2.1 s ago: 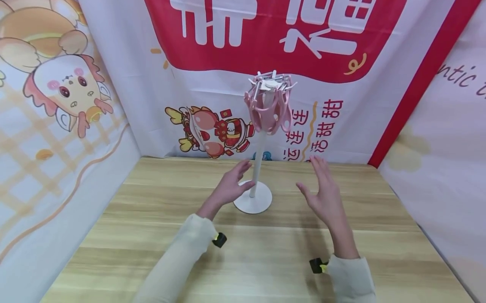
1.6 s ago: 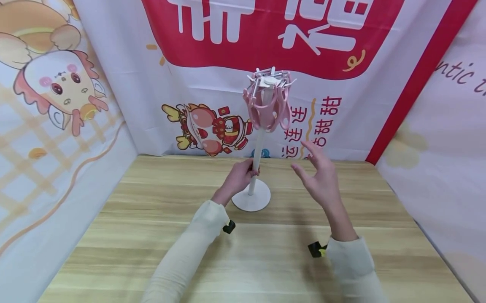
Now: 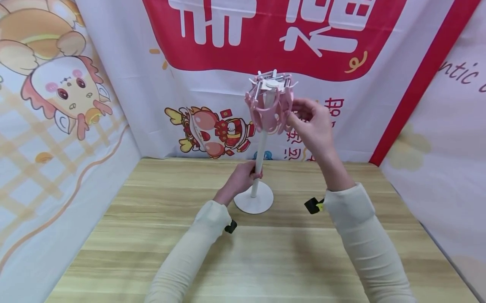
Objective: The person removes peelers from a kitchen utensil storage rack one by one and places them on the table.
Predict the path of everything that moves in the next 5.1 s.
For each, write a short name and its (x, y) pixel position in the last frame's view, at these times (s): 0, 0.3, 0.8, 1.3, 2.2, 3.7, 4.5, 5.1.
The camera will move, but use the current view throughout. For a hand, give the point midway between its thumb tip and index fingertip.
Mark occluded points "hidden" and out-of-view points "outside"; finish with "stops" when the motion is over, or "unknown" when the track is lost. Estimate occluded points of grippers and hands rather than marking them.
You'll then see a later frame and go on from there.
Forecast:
pink peeler: (286, 109) (289, 106) (295, 101) (299, 103) (309, 108) (298, 165) (290, 200) (286, 234)
right hand: (283, 107) (286, 102) (290, 101) (294, 104) (300, 113) (291, 165) (287, 202) (283, 232)

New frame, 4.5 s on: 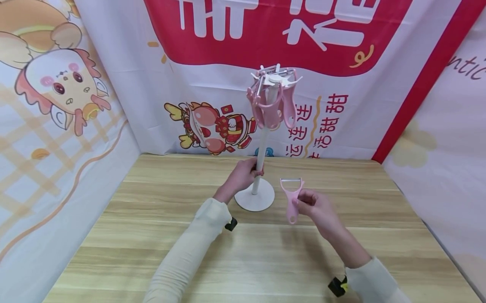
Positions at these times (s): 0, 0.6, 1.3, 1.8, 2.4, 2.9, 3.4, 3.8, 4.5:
pink peeler: (292, 199) (287, 232) (285, 240) stops
pink peeler: (270, 109) (270, 109) (270, 109) (270, 109) (270, 109) (270, 109) (272, 110) (278, 106) (286, 104)
right hand: (289, 201) (284, 231) (285, 237) (282, 212) (277, 157) (275, 107) (269, 107) (273, 104) (283, 101)

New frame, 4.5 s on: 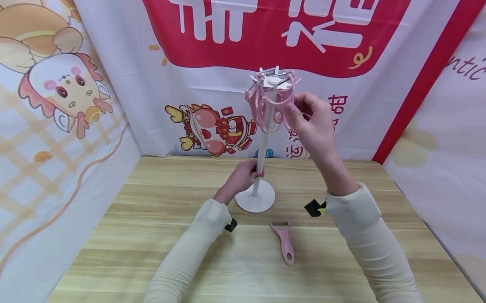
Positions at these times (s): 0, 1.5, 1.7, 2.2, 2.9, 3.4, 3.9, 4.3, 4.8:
pink peeler: (285, 105) (301, 98) (301, 101) (304, 121) (303, 155) (305, 177) (304, 199) (303, 214) (303, 233)
right hand: (281, 102) (296, 94) (298, 99) (301, 117) (300, 152) (304, 174) (303, 197) (302, 211) (300, 229)

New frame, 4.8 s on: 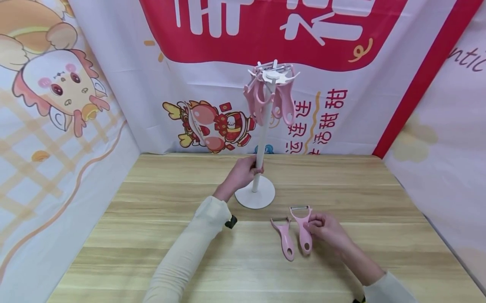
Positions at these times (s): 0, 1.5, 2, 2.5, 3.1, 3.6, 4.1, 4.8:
pink peeler: (303, 229) (307, 240) stops
pink peeler: (286, 100) (286, 100) (286, 100) (286, 100) (281, 101) (282, 101) (290, 94) (304, 85)
right hand: (300, 225) (309, 221) (310, 178) (292, 123) (282, 108) (280, 105) (287, 99) (303, 91)

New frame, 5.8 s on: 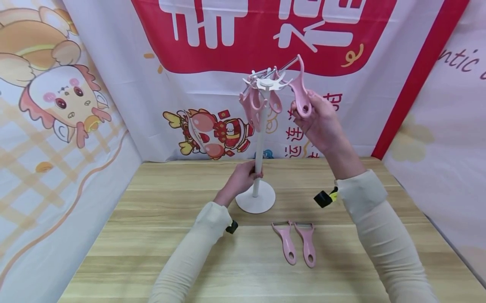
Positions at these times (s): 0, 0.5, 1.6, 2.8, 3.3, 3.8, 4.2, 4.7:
pink peeler: (298, 87) (300, 87) (314, 99) (321, 155) (326, 182) (326, 203) (327, 216) (328, 233)
right hand: (298, 93) (296, 92) (304, 105) (312, 164) (318, 191) (321, 212) (322, 224) (324, 240)

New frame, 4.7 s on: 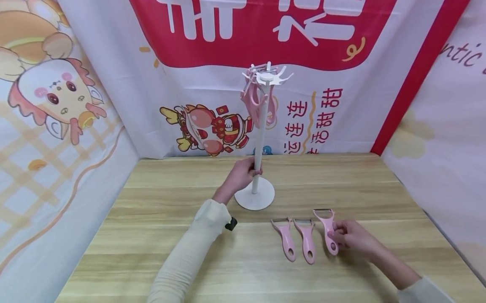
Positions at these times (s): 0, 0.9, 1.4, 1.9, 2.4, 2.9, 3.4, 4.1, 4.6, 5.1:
pink peeler: (328, 230) (334, 236) stops
pink peeler: (271, 98) (271, 98) (271, 98) (271, 98) (270, 99) (273, 93) (275, 91) (280, 89) (289, 85) (290, 81)
right hand: (324, 238) (334, 243) (313, 193) (283, 128) (261, 104) (265, 99) (268, 95) (274, 93) (280, 86) (282, 80)

